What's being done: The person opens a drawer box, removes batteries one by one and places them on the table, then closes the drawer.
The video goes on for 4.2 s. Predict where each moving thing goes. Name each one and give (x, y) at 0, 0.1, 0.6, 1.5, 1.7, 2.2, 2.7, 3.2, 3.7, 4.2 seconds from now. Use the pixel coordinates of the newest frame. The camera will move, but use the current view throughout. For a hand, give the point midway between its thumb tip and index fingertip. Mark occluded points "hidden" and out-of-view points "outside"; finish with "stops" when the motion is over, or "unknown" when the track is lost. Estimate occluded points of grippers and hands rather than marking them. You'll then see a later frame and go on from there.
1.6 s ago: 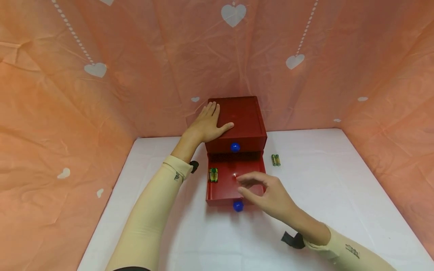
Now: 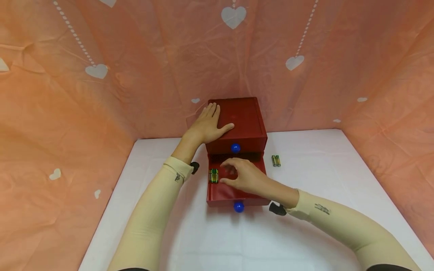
green and gold battery: (216, 176) (216, 176) (216, 176) (216, 176) (216, 176) (216, 176) (217, 176) (217, 177) (222, 177) (228, 174)

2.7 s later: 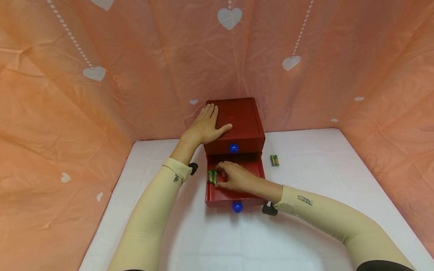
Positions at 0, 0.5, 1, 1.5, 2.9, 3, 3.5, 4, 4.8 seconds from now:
green and gold battery: (215, 177) (215, 177) (221, 178) (226, 175) (250, 165) (253, 165) (266, 165) (273, 167) (280, 169)
right hand: (212, 179) (213, 180) (217, 180) (225, 178) (249, 169) (251, 168) (264, 169) (271, 169) (278, 172)

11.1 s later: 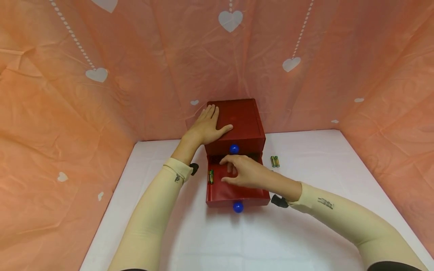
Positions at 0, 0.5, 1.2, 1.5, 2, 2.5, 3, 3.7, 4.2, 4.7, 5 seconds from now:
right hand: (219, 174) (217, 178) (216, 179) (214, 180) (210, 179) (209, 178) (210, 179) (209, 178) (209, 179) stops

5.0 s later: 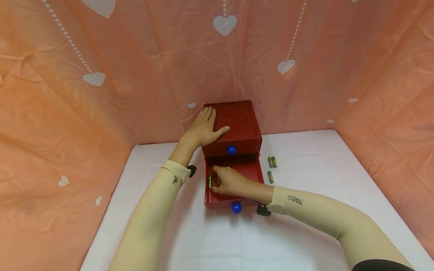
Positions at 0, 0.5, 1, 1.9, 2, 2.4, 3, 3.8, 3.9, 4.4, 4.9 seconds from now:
green and gold battery: (210, 181) (213, 180) (221, 175) (246, 170) (248, 170) (258, 170) (275, 166) (278, 172) (278, 172) (276, 175) (274, 176)
right hand: (208, 183) (211, 181) (220, 177) (245, 173) (247, 173) (257, 173) (273, 169) (278, 175) (277, 175) (275, 177) (274, 178)

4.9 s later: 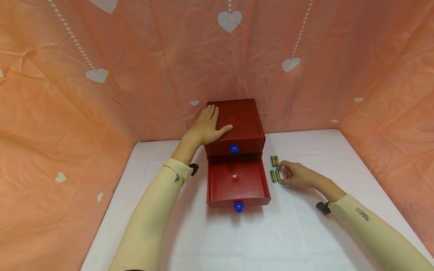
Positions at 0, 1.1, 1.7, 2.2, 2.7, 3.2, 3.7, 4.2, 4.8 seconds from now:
right hand: (277, 177) (280, 178) (280, 178) (279, 177) (280, 177) (279, 173) (275, 173) (267, 187) (250, 218)

